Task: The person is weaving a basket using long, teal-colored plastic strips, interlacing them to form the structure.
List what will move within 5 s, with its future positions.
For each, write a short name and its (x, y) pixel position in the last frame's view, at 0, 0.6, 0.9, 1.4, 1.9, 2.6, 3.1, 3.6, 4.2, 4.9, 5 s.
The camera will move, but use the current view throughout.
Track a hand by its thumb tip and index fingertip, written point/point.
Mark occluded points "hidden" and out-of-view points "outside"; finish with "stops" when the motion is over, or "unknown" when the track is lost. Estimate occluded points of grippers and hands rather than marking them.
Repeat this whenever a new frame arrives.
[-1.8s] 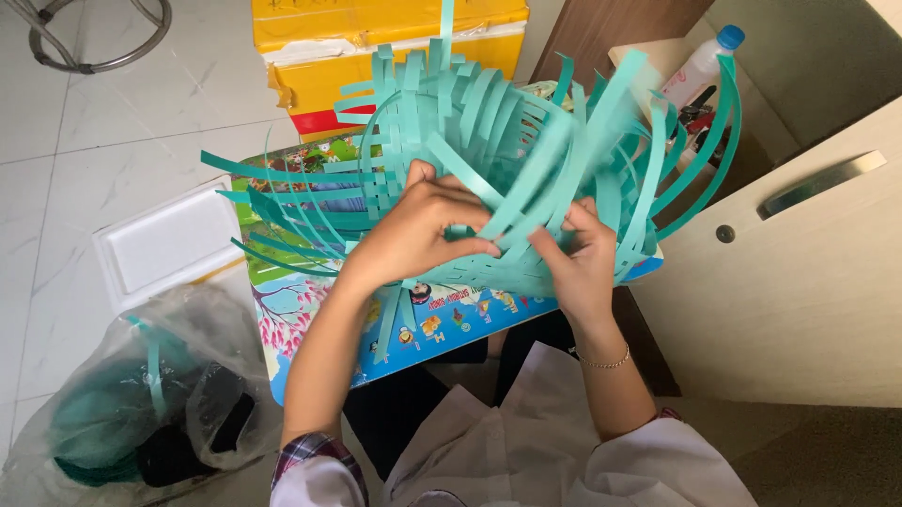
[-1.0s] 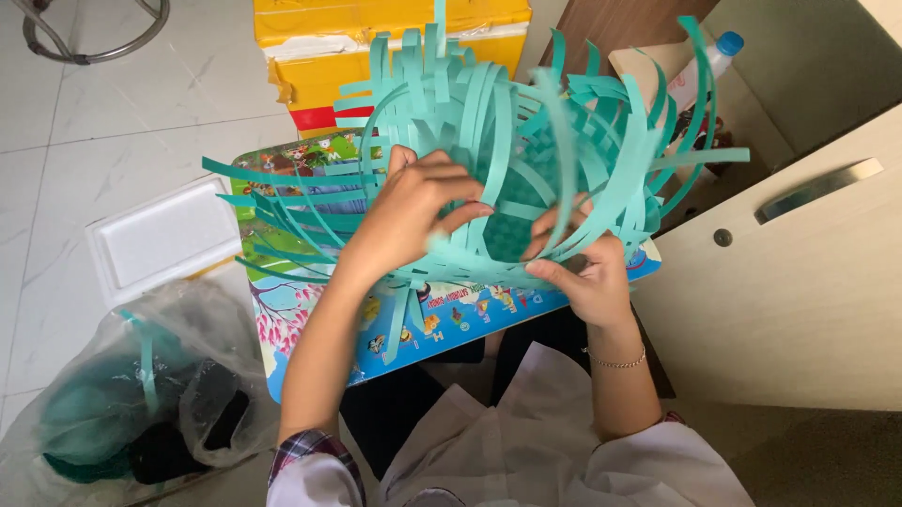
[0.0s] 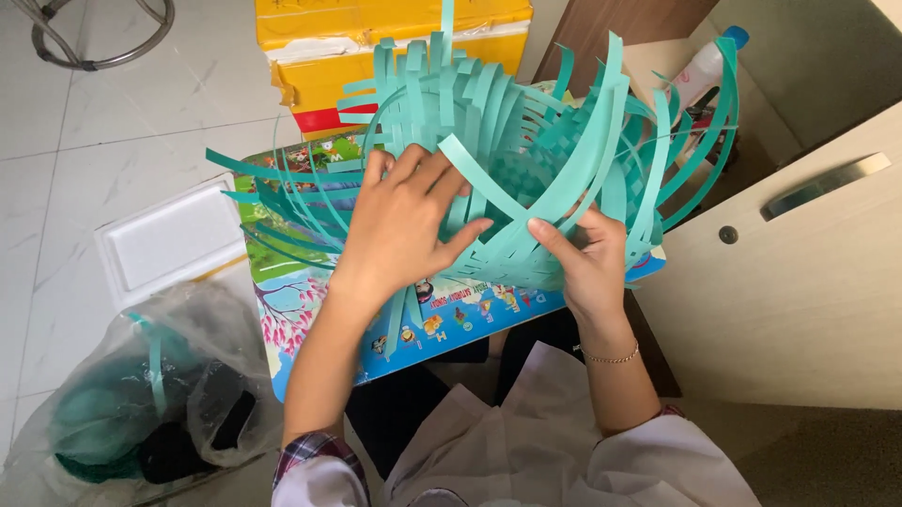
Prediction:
left hand: (482, 222)/(459, 197) (499, 260)/(488, 255) (507, 240)/(495, 238) (508, 235)/(493, 228) (514, 242)/(478, 215) (490, 218)/(485, 205) (490, 215)/(489, 200) (510, 207)/(501, 198) (510, 202)/(499, 192) (516, 233)/(499, 225) (514, 231)/(495, 223)
right hand: (525, 224)/(529, 215) (546, 197)/(545, 193) (533, 217)/(541, 221) (542, 216)/(547, 221) (553, 211)/(558, 196) (553, 195)/(583, 177) (495, 235)/(500, 230) (500, 236)/(508, 239) (527, 280)/(529, 278) (541, 224)/(524, 213) (517, 241)/(512, 228)

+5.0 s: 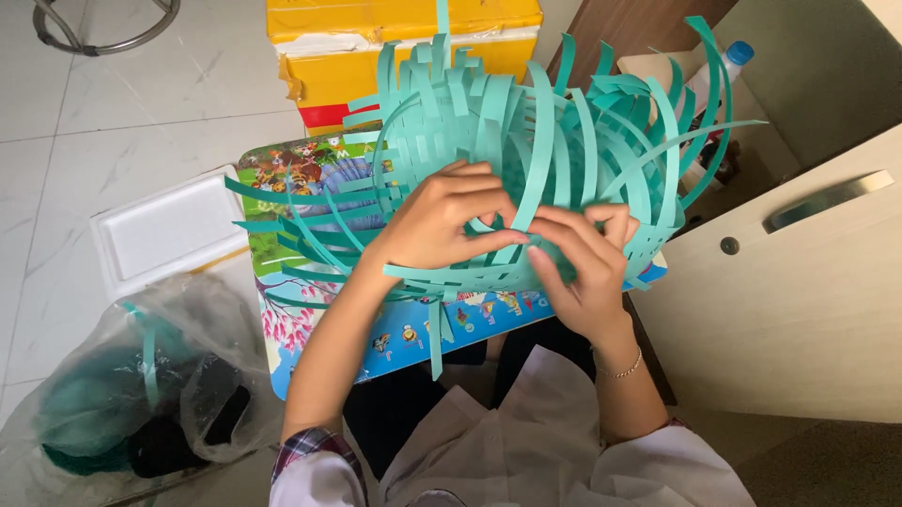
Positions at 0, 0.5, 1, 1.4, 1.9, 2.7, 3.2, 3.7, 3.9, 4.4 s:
left hand: (527, 234)/(508, 226) (489, 243)/(479, 250) (455, 300)/(473, 232) (487, 265)/(487, 227) (466, 247)/(475, 228) (477, 236)/(491, 227) (485, 198)/(459, 170) (468, 193)/(477, 156) (471, 220)/(466, 130) (459, 215)/(462, 92)
right hand: (528, 245)/(524, 232) (518, 241)/(526, 249) (517, 240)/(536, 252) (515, 226)/(540, 248) (528, 222)/(547, 238) (524, 233)/(554, 231) (517, 231)/(522, 228) (541, 222)/(547, 220) (544, 220)/(550, 219) (543, 224)/(554, 239)

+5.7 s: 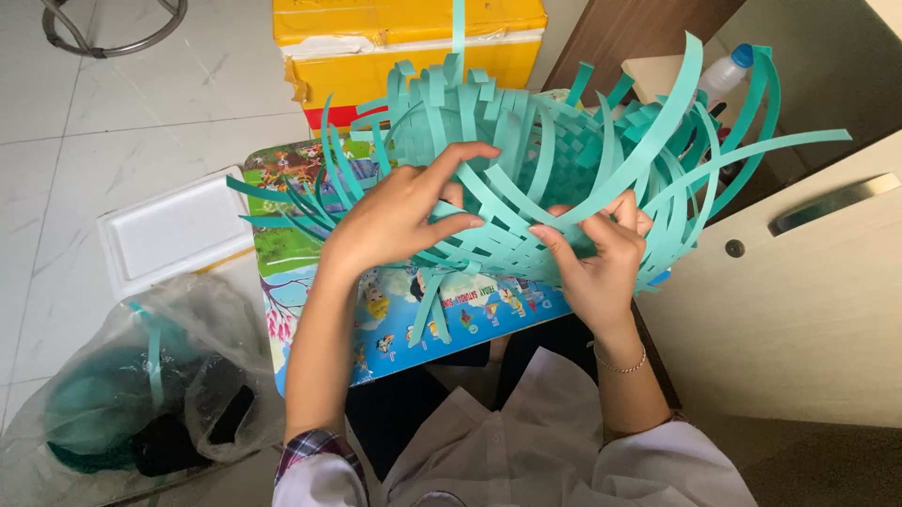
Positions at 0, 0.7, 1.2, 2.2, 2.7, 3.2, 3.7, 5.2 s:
left hand: (476, 228)/(492, 157) (495, 216)/(524, 162) (522, 240)/(522, 135) (518, 212)/(515, 193) (505, 212)/(503, 207) (498, 202)/(492, 201) (508, 237)/(527, 202) (525, 207)/(524, 205)
right hand: (536, 225)/(555, 232) (520, 248)/(540, 213) (534, 237)/(552, 223) (550, 220)/(569, 224) (549, 220)/(571, 233) (549, 241)/(567, 228) (551, 218)/(571, 212) (579, 203)/(581, 206)

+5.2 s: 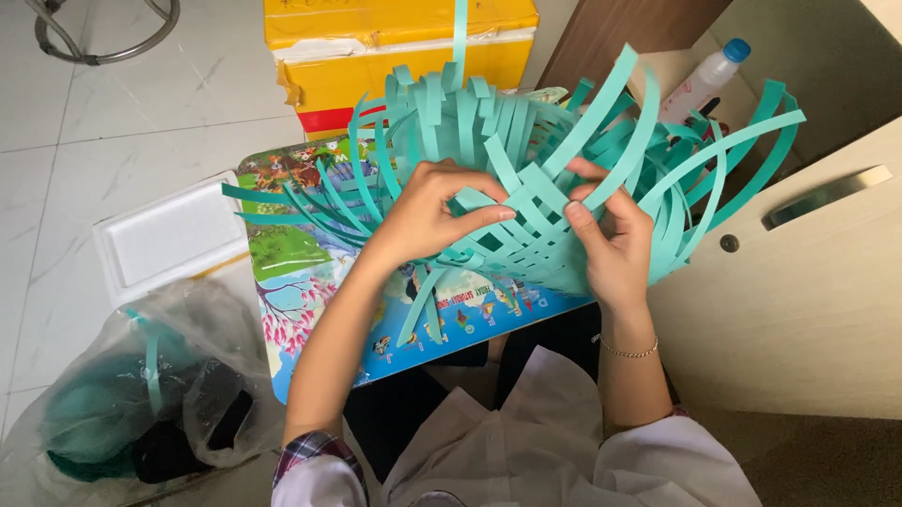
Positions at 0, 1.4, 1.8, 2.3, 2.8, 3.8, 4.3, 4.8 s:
teal woven plastic-strip basket: (530, 189) (530, 188) (530, 177) (533, 181) (528, 181) (537, 182) (542, 181) (553, 179)
left hand: (514, 209)/(512, 206) (475, 243)/(493, 145) (509, 191)/(504, 120) (520, 199)/(506, 124) (508, 192)/(512, 146) (542, 201)/(562, 171) (537, 196)/(550, 155) (546, 206)/(559, 169)
right hand: (568, 203)/(571, 206) (526, 184)/(537, 181) (557, 141)/(565, 139) (540, 169)/(551, 161) (566, 188)/(628, 161) (564, 273)/(581, 240) (573, 295)/(601, 269) (586, 290)/(595, 299)

